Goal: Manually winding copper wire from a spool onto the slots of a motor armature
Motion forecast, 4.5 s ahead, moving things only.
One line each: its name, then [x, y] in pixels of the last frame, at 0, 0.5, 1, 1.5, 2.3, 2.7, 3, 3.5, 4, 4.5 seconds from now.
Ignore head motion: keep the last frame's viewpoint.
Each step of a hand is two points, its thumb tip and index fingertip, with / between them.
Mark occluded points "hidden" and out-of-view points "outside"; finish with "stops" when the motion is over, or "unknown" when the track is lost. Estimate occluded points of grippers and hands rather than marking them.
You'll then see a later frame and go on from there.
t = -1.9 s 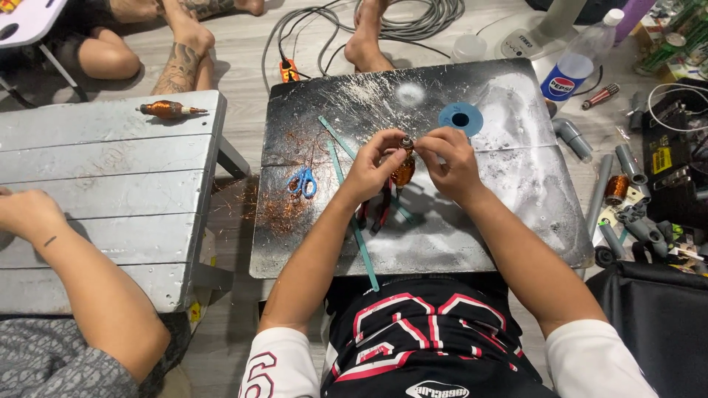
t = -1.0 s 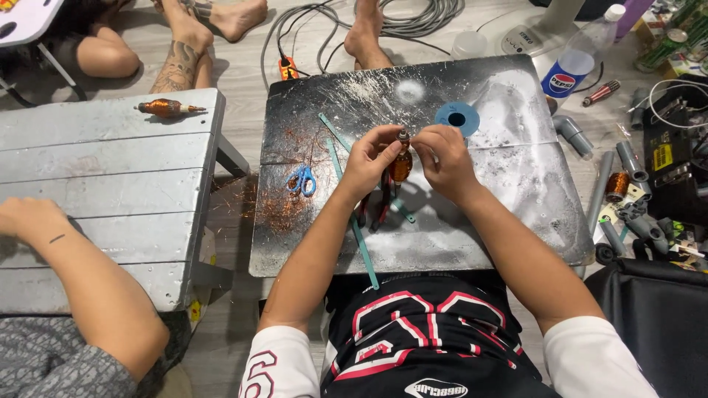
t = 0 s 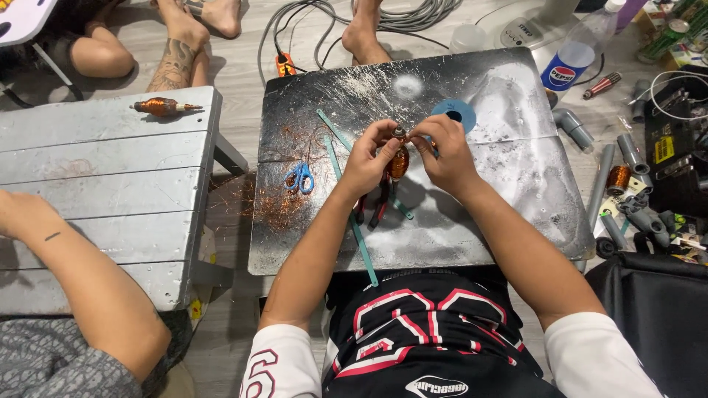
blue spool of copper wire: [450, 123] [450, 123] [450, 123] [434, 137] [440, 140] [445, 142] [446, 146] [437, 135] [433, 131] [431, 123]
left hand: [400, 142]/[401, 126] [394, 139]/[403, 126] [400, 141]/[404, 126] [390, 135]/[402, 124] [388, 134]/[399, 123] [385, 133]/[398, 122] stops
right hand: [411, 136]/[412, 135] [406, 140]/[411, 139] [405, 142]/[412, 135] [424, 140]/[422, 119] [425, 151]/[431, 110] [440, 152]/[436, 106] [465, 157]/[434, 112] [443, 133]/[433, 107] [438, 123]/[434, 107] [441, 117]/[446, 102]

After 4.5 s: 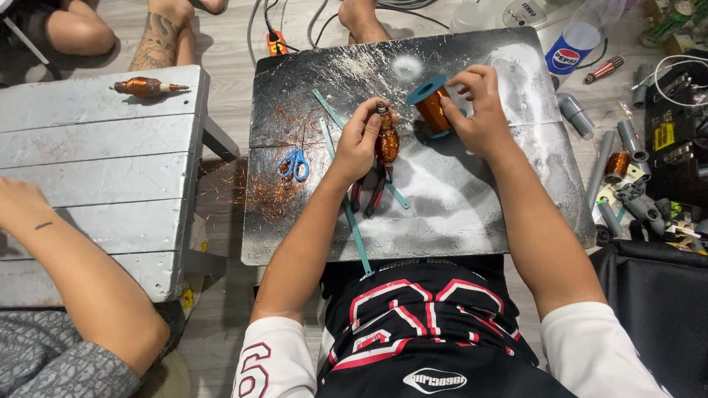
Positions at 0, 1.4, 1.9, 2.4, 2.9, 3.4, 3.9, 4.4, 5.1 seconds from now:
blue spool of copper wire: [434, 108] [422, 125] [423, 136] [428, 139] stops
right hand: [443, 102]/[448, 86] [428, 134]/[436, 132] [438, 120]/[457, 135] [429, 141]/[433, 135] [428, 121]/[421, 125] [434, 118]/[426, 110] [437, 117]/[435, 121] [432, 138]/[423, 131] [429, 115]/[443, 127]

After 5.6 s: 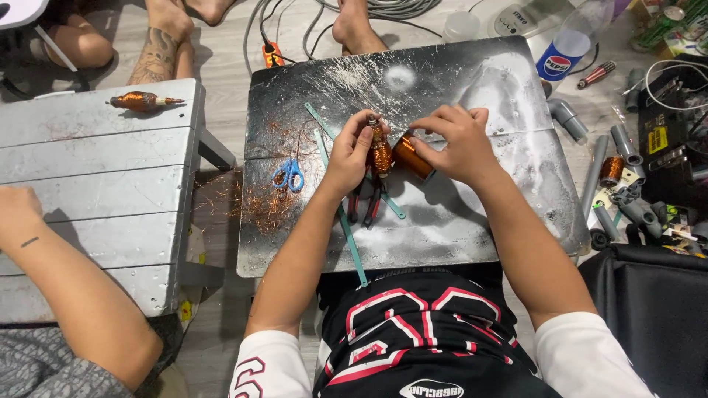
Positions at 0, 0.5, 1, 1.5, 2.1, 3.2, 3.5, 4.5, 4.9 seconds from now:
right hand: [412, 139]/[413, 129] [428, 139]/[416, 125] [445, 118]/[420, 106] [463, 105]/[458, 81] [449, 149]/[458, 141] [454, 151]/[452, 141] [474, 119]/[454, 138] [416, 121]/[411, 113] [398, 169]/[394, 141]

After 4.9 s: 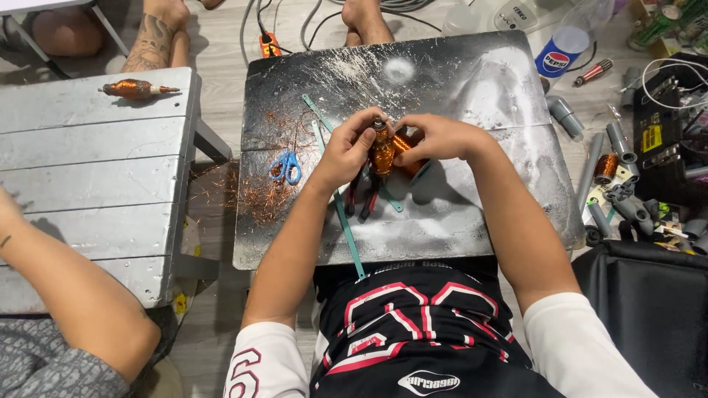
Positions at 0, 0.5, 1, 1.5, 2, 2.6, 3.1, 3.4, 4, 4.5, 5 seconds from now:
blue spool of copper wire: [408, 153] [439, 116] [459, 112] [499, 124] [517, 130] [469, 121] [451, 115] [447, 116] [447, 116] [448, 111] [433, 119]
left hand: [375, 129]/[388, 119] [371, 126]/[383, 115] [369, 122]/[376, 107] [363, 119]/[370, 106] [369, 123]/[375, 108] [377, 132]/[384, 119] [370, 124]/[381, 114] [369, 124]/[380, 112] [370, 121]/[382, 117] [382, 120]/[370, 125] [398, 130]/[374, 128]
right hand: [397, 164]/[392, 136] [434, 120]/[451, 100] [460, 118]/[479, 94] [528, 111]/[510, 91] [558, 109]/[519, 94] [481, 133]/[476, 90] [454, 128]/[449, 89] [416, 127]/[413, 104] [395, 122]/[394, 127] [427, 114]/[452, 77] [422, 137]/[438, 106]

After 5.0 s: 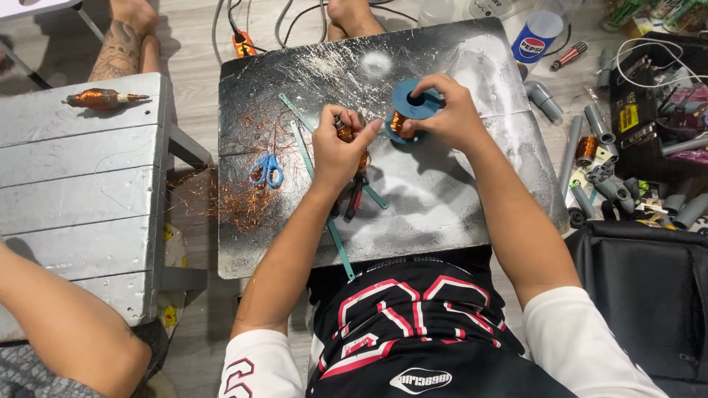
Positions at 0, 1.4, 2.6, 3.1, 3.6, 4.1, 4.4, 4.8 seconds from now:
blue spool of copper wire: [410, 112] [410, 131] [390, 139] [381, 139] stops
left hand: [377, 124]/[352, 123] [385, 127]/[373, 126] [382, 127]/[374, 119] [379, 125]/[375, 121] [376, 121]/[372, 121] [378, 126]/[375, 127] [378, 128]/[374, 128] [367, 120]/[365, 123]
right hand: [402, 130]/[416, 97] [401, 99]/[410, 116] [396, 118]/[391, 115] [396, 117]/[392, 115] [394, 118]/[394, 113] [390, 123]/[384, 121] [391, 123]/[384, 118] [409, 108]/[402, 109]

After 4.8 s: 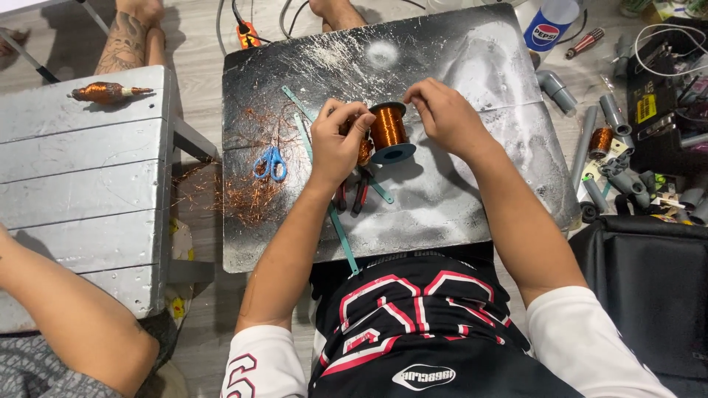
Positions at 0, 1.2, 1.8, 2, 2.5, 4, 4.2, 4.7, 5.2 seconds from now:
right hand: [416, 100]/[408, 101] [388, 113]/[395, 99] [406, 98]/[388, 102] [415, 88]/[404, 93] [396, 119]/[395, 123] [411, 112]/[403, 100] [406, 114]/[397, 101] [416, 111]/[417, 117] [417, 113]/[425, 110]

